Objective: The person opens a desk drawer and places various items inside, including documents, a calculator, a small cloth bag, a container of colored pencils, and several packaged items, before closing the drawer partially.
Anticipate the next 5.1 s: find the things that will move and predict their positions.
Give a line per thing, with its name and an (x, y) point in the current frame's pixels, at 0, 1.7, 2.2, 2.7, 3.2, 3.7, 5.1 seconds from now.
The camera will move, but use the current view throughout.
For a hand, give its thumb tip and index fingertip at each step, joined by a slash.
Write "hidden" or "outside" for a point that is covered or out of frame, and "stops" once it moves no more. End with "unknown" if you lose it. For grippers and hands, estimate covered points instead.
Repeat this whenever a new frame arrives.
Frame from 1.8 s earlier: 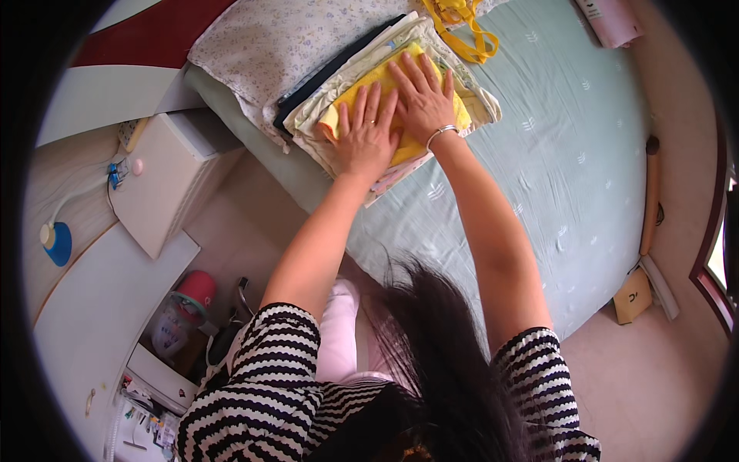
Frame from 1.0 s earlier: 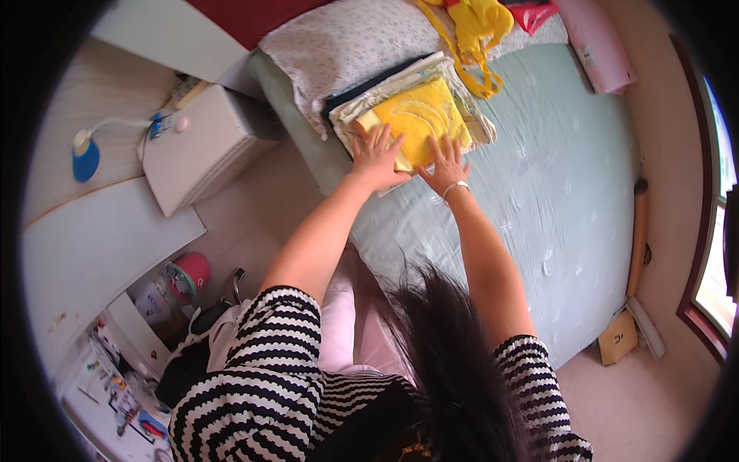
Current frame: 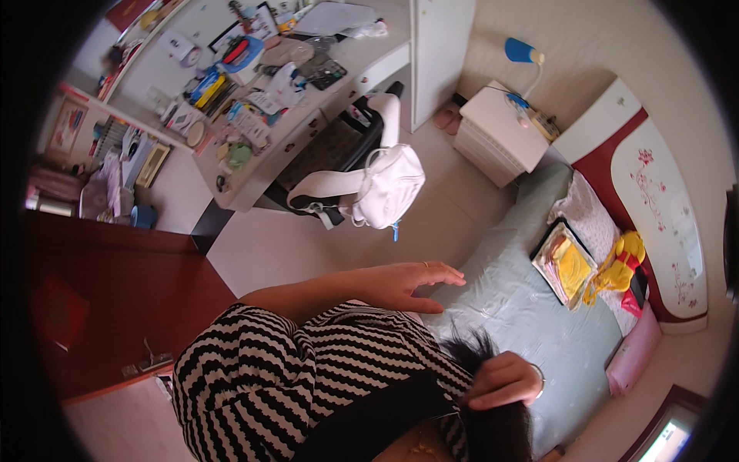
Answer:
black and white office chair: (341, 162) (341, 162) (341, 162) (341, 162) (341, 162) (365, 170) (466, 198)
left hand: (439, 312)/(461, 281) (83, 244)/(90, 207) (161, 188)/(181, 173) (209, 145)/(229, 141) (300, 197)/(313, 179) (324, 226)/(334, 208) (450, 261)/(462, 250)

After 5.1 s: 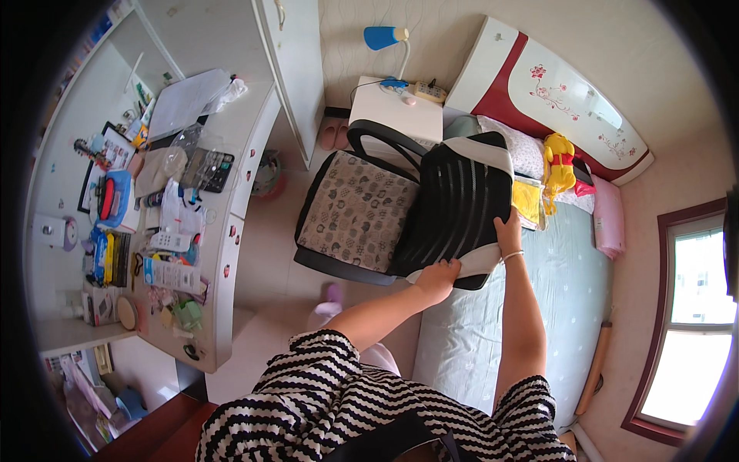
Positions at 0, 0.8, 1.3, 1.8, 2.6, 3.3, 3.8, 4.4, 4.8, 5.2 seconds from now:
black and white office chair: (416, 210) (404, 163) stops
white desk drawer: (231, 277) (231, 277) (231, 277) (231, 277) (244, 299) (257, 294) (256, 299) (266, 307) (275, 309) (288, 308)
printed paper sheet: hidden hidden hidden hidden hidden hidden (269, 299) (269, 299) (269, 299) (302, 300)
left hand: (449, 279)/(453, 263) (454, 211)/(456, 195) (454, 205)/(448, 179) (307, 278)/(300, 265) (221, 347)/(229, 335) (259, 349)/(248, 336) (299, 358)/(283, 338) (338, 368)/(330, 345) (351, 368)/(355, 348) (265, 322)/(249, 310)
right hand: (498, 218)/(510, 202) (484, 150)/(492, 139) (483, 132)/(490, 116) (394, 192)/(380, 186) (246, 268)/(248, 275) (265, 266)/(262, 273) (308, 277)/(304, 280) (353, 287)/(343, 289) (362, 292)/(368, 277) (345, 303)/(358, 291)

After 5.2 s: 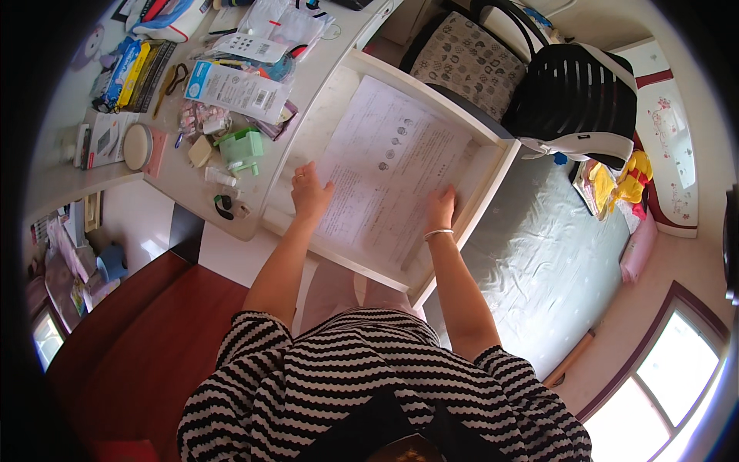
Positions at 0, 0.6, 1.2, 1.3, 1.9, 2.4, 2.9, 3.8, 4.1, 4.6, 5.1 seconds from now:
printed paper sheet: (390, 171) (397, 173) (362, 182) (364, 188) (480, 245) (540, 305) (514, 264) (392, 176) stops
left hand: (331, 182)/(315, 162) (349, 186)/(345, 179) (306, 188)/(315, 183) (308, 195)/(317, 189) (444, 308)/(457, 289) (527, 379)/(535, 374) (506, 306)/(501, 302) (332, 166)/(325, 166) stops
right hand: (433, 193)/(448, 186) (427, 196)/(444, 183) (414, 197)/(432, 184) (414, 199)/(425, 188) (493, 235)/(493, 229) (498, 263)/(497, 259) (522, 250)/(521, 245) (451, 199)/(452, 191) (435, 196)/(441, 192) (425, 206)/(446, 188) (409, 218)/(414, 198)

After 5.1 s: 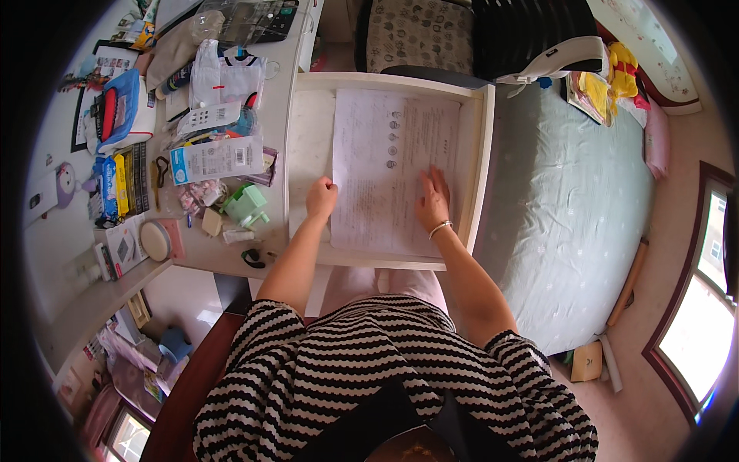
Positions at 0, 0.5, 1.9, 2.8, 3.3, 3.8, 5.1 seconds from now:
printed paper sheet: (393, 171) (395, 170) (402, 156) (392, 178) stops
clear plastic bag: (242, 21) (242, 21) (242, 21) (242, 21) (241, 19) (241, 15) (378, 177)
left hand: (333, 186)/(332, 188) (335, 186)/(330, 185) (367, 215)/(381, 199) (343, 150)/(326, 120) (240, 80)/(225, 60) (256, 74)/(241, 54) (358, 218)/(357, 226)
right hand: (423, 201)/(419, 180) (422, 240)/(415, 238) (423, 205)/(411, 180) (339, 117)/(341, 100) (281, 33)/(292, 22) (277, 3)/(278, 4) (433, 165)/(431, 164)

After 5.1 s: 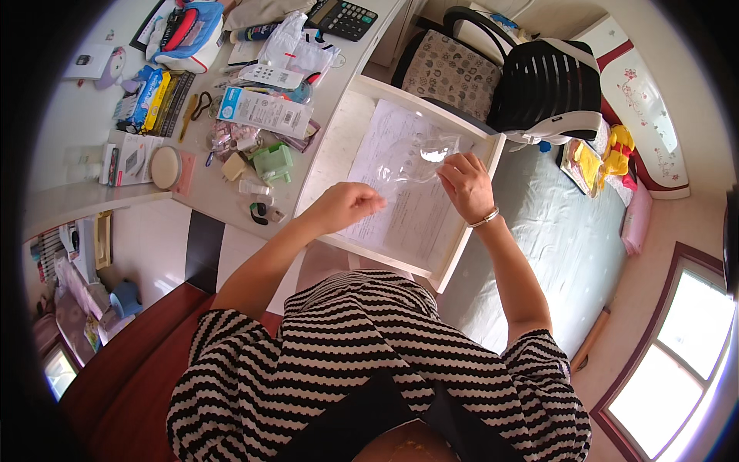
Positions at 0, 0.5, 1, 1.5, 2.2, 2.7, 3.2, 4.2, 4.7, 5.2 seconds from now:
clear plastic bag: (410, 164) (393, 184) (412, 191) (383, 191) (432, 164) (457, 180) (446, 163) (453, 152) (398, 137) (299, 159)
left hand: (377, 197)/(371, 206) (359, 180)/(357, 178) (392, 187)/(398, 168) (435, 222)/(444, 208) (374, 180)/(346, 135) (403, 202)/(392, 143) (430, 195)/(422, 192) (386, 192)/(380, 178) (350, 227)/(325, 162) (209, 191)/(195, 162)
right hand: (445, 175)/(445, 173) (440, 197)/(435, 191) (437, 218)/(421, 202) (403, 178)/(393, 171) (466, 144)/(424, 123) (482, 161)/(454, 122) (423, 170)/(446, 118) (519, 139)/(494, 97) (355, 99)/(410, 65) (276, 99)/(315, 70)

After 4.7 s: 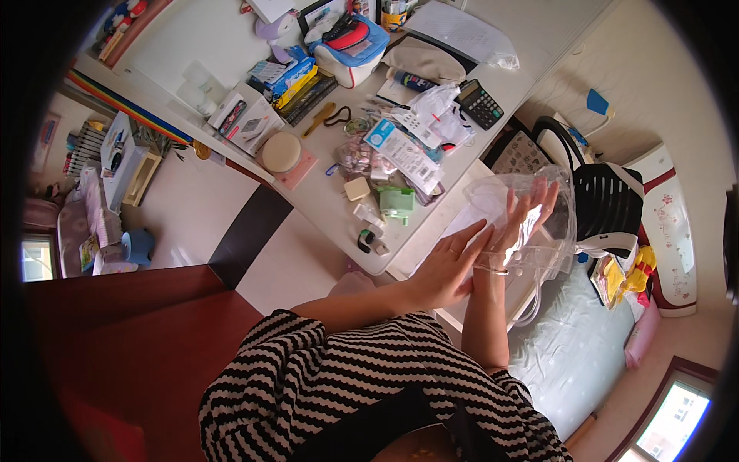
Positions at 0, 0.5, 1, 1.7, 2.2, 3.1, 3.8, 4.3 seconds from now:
clear plastic bag: (517, 225) (437, 211) (355, 161) (334, 124) (332, 114) stops
beige cloth pouch: (424, 60) (424, 60) (424, 60) (424, 60) (424, 60) (423, 63) (428, 46) (477, 130)
left hand: (471, 280)/(488, 227) (368, 202)/(385, 173) (318, 155)/(325, 135) (322, 126)/(323, 111) (399, 94)/(400, 83) (412, 65)/(412, 70) (410, 51)/(419, 58) (456, 110)/(459, 117)
right hand: (527, 195)/(553, 183) (473, 165)/(490, 154) (347, 147)/(365, 114) (387, 152)/(389, 136) (419, 140)/(426, 127) (450, 74)/(460, 66) (447, 45)/(444, 39) (491, 182)/(496, 171)

